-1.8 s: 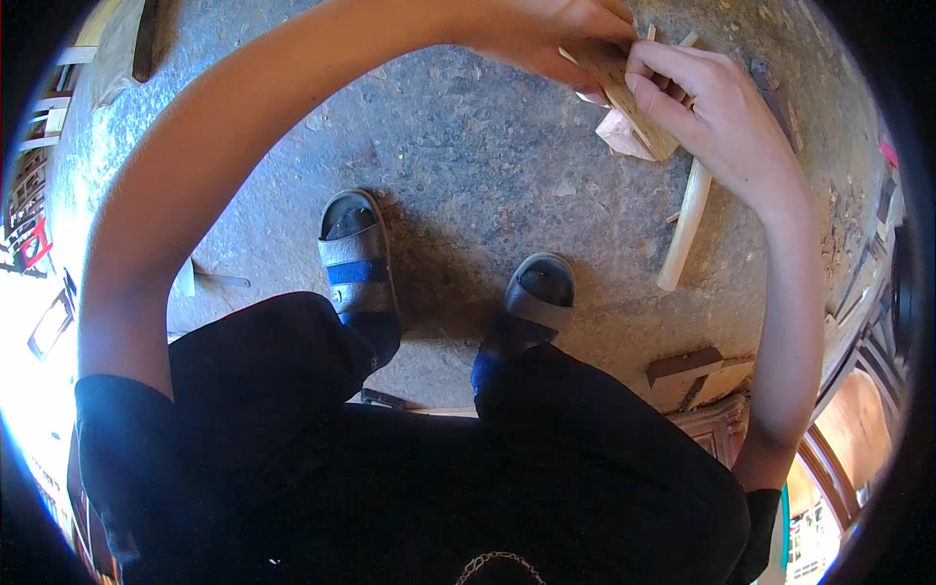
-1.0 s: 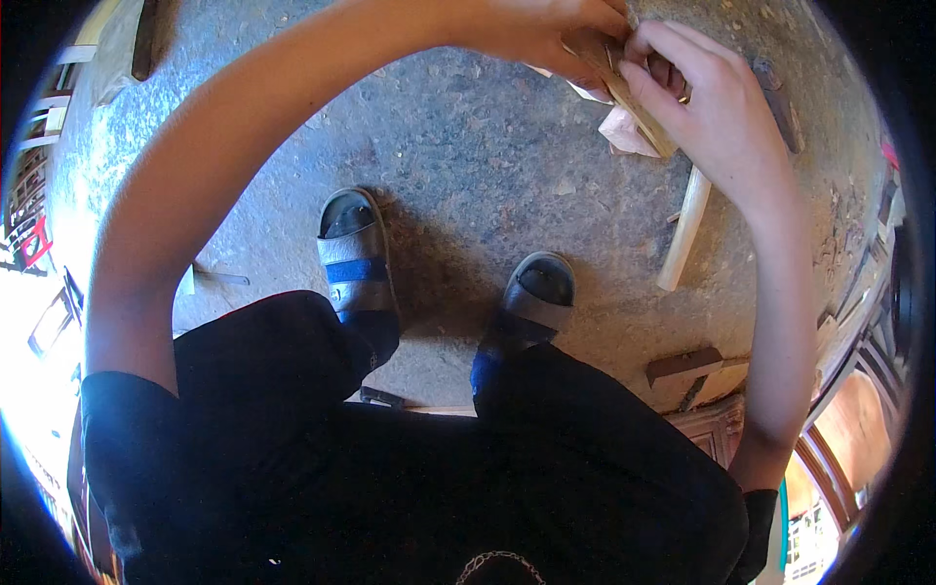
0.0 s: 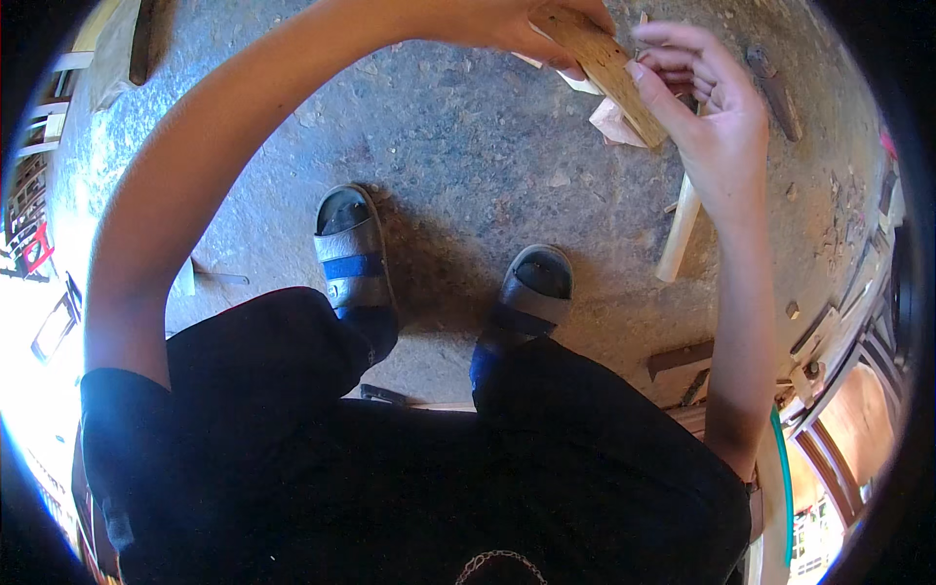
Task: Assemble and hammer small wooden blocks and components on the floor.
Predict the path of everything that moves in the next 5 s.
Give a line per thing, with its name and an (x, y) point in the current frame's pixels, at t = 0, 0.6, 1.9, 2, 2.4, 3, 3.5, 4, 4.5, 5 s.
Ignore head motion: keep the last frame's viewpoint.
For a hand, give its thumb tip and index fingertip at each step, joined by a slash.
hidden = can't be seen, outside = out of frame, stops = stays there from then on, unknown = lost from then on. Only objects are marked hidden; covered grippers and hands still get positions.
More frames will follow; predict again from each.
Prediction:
claw hammer with wooden handle: (686, 209) (686, 209) (686, 209) (686, 209) (700, 162) (713, 173) (746, 143) (754, 167) (728, 166) (715, 134)
curved wooden slat with attached block legs: (607, 73) (610, 75) (609, 73) (613, 75) (615, 75) (618, 72) (613, 72) (614, 69) (615, 75) (623, 83)
right hand: (642, 69)/(642, 39) (640, 61)/(637, 40) (643, 63)/(646, 28) (700, 72)/(706, 53) (683, 154)/(710, 156) (729, 189)/(688, 184) (754, 177)/(716, 157) (759, 198)/(723, 176) (735, 203)/(719, 172) (732, 174)/(721, 154)

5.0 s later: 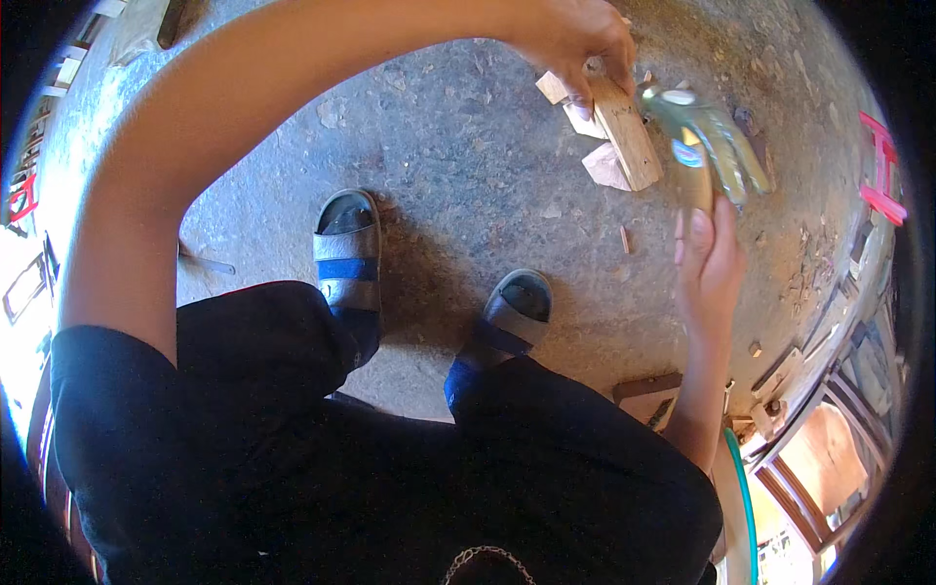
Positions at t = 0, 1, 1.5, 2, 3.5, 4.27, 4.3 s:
claw hammer with wooden handle: (695, 178) (754, 214) (695, 259) (681, 237) (761, 120) (763, 21) (781, 23)
curved wooden slat with attached block legs: (620, 129) (616, 123) (624, 124) (610, 133) outside stops
pale rectangular wooden block: (585, 121) (581, 117) (590, 117) (582, 123) (522, 74) stops
left hand: (583, 104)/(621, 93) (586, 101)/(625, 93) (589, 100)/(627, 98) (587, 99)/(612, 92) outside outside outside
right hand: (705, 213)/(697, 196) (745, 246)/(735, 207) (686, 242)/(709, 218) (672, 226)/(700, 205) (733, 136)/(750, 112) (756, 31)/(724, 29) (776, 39)/(743, 29)

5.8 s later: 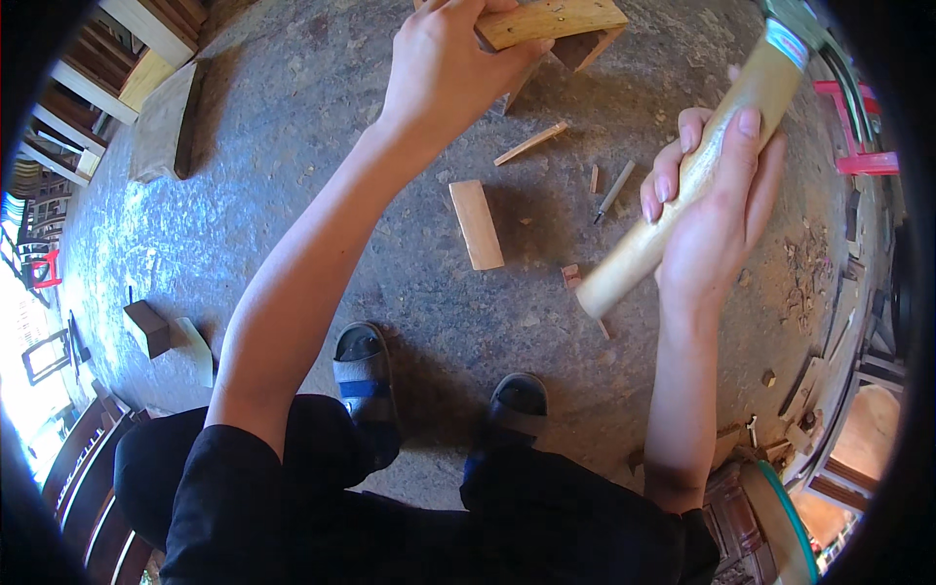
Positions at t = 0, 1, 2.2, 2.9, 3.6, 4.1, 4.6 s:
claw hammer with wooden handle: (727, 139) (695, 139) (617, 237) (602, 225) stops
curved wooden slat with attached block legs: (548, 22) (533, 14) (541, 23) (543, 53) (567, 152) (604, 163) (637, 168)
pale rectangular wooden block: (475, 224) (475, 224) (475, 224) (475, 224) (475, 224) (475, 224) (533, 242)
left hand: (540, 45)/(512, 9) (530, 40)/(499, 6) outside/(458, 19) outside outside (445, 176)/(428, 162) (553, 257)/(528, 190)
right hand: (739, 108)/(708, 75) (699, 119)/(674, 124) (628, 210)/(651, 179) (588, 44)/(549, 1) (602, 155)/(572, 105) (614, 164)/(612, 158) (650, 192)/(648, 172)

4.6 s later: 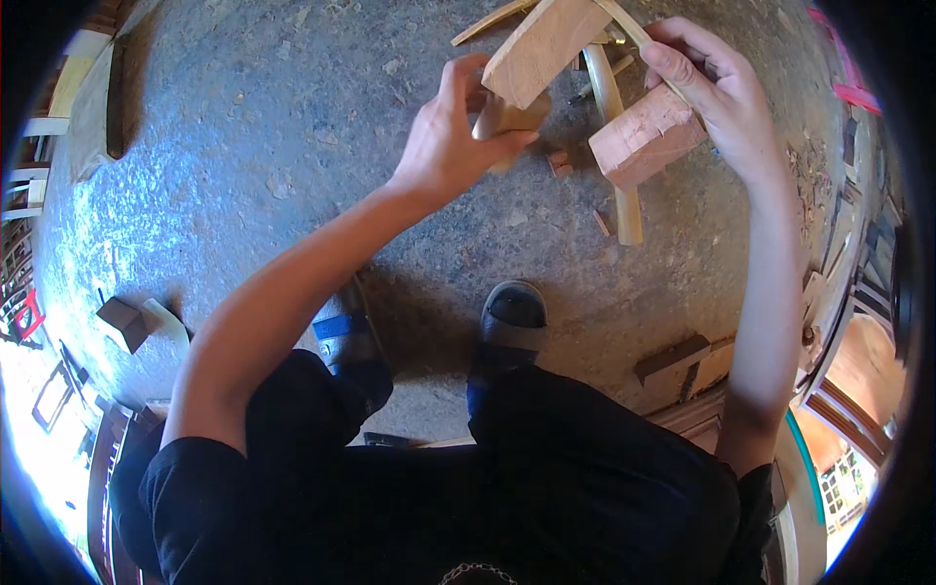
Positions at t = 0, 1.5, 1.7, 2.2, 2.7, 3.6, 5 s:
curved wooden slat with attached block legs: (632, 32) (556, 111) (568, 121) (571, 115) (569, 124) (556, 101) (548, 108)
pale rectangular wooden block: (509, 123) (513, 107) (531, 124) (540, 140) (536, 144) (534, 130) hidden
left hand: (536, 141)/(496, 67) (533, 135)/(590, 40) (538, 139)/(618, 86) (527, 118)/(586, 91) (525, 118)/(534, 88) (532, 118)/(526, 73) (511, 122)/(540, 84)
right hand: (656, 56)/(646, 39) (543, 138)/(596, 121) (549, 132)/(597, 117) (548, 125)/(597, 113) (542, 135)/(580, 108) (569, 129)/(585, 90) (558, 136)/(573, 97)

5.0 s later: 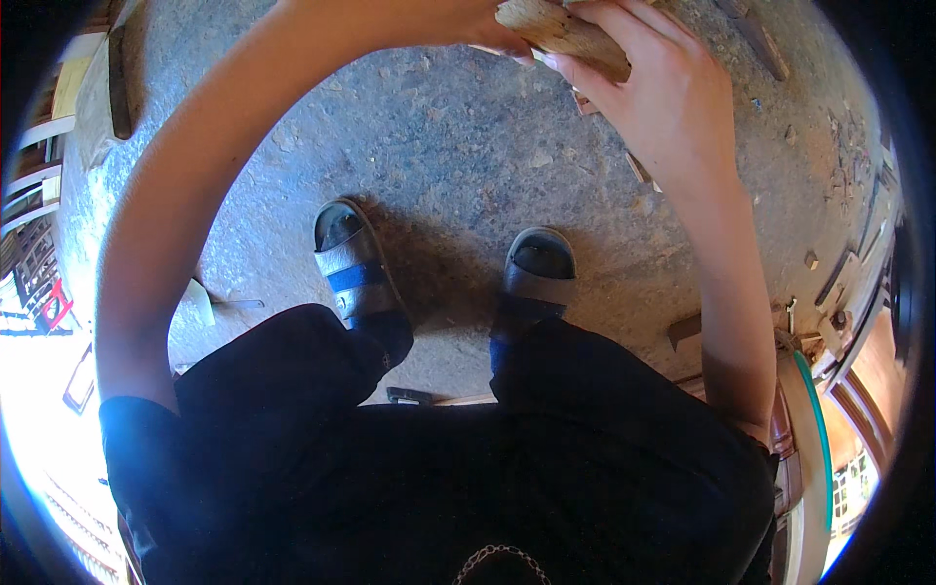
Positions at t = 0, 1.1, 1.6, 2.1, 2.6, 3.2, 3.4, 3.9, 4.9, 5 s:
claw hammer with wooden handle: (630, 3) (630, 3) (630, 3) (630, 3) (630, 3) (684, 67) (780, 99) (696, 105) (660, 100) (680, 95)
curved wooden slat with attached block legs: (565, 35) (577, 15) (583, 14) (579, 12) (588, 11) (587, 5) (596, 9) (594, 4) (585, 11) (577, 7)
left hand: (523, 49)/(554, 9) (551, 18)/outside (555, 30)/outside (574, 36)/(533, 9) (573, 40)/(542, 16) (572, 36)/(527, 17) (576, 46)/(534, 16) (575, 39)/(538, 17) (586, 45)/(547, 10) (583, 42)/(543, 8)
right hand: (576, 61)/(591, 19) (595, 39)/outside (605, 38)/outside (613, 34)/outside (622, 24)/outside (672, 65)/(676, 56) (756, 111)/(727, 95) (666, 156)/(666, 139) (657, 148)/(664, 141) (673, 150)/(674, 137)

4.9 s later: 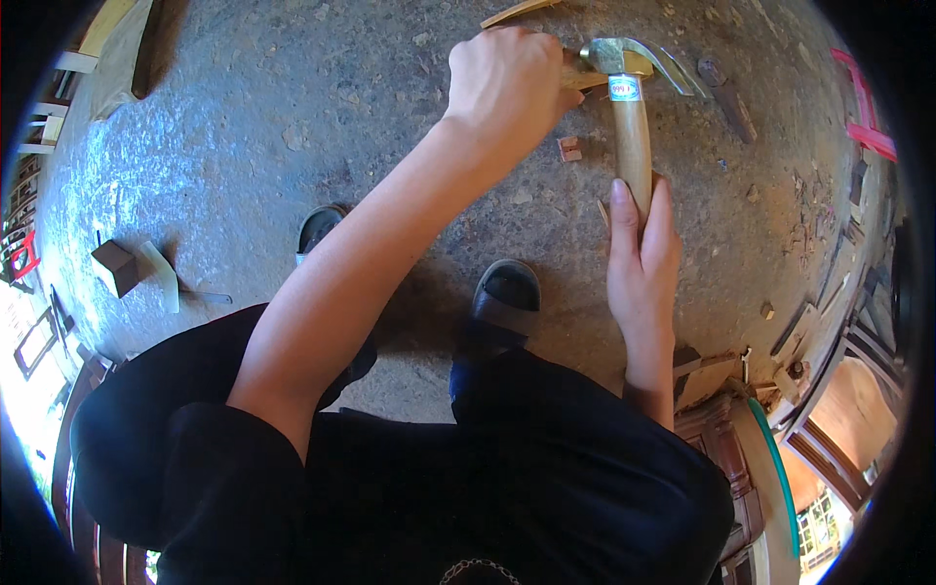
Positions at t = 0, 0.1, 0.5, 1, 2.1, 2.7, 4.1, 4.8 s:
claw hammer with wooden handle: (632, 146) (649, 141) (634, 146) (637, 136) (701, 148) (745, 184) (646, 175) (650, 186)
curved wooden slat with attached block legs: (581, 69) (575, 64) (578, 71) (580, 73) (595, 79) (600, 78) (501, 51) (491, 37)
pale rectangular wooden block: hidden hidden hidden hidden hidden hidden (540, 45) (566, 61)
left hand: (576, 98)/(549, 64) (574, 95)/(547, 62) (575, 96)/(553, 68) (576, 97)/(555, 66) (584, 102)/(566, 66) (588, 102)/(571, 66) (508, 28)/(488, 42) outside
right hand: (625, 185)/(631, 183) (638, 186)/(641, 178) (628, 185)/(632, 180) (623, 184)/(637, 188) (679, 190)/(677, 176) (700, 212)/(692, 185) (641, 185)/(630, 187) (665, 176)/(695, 156)

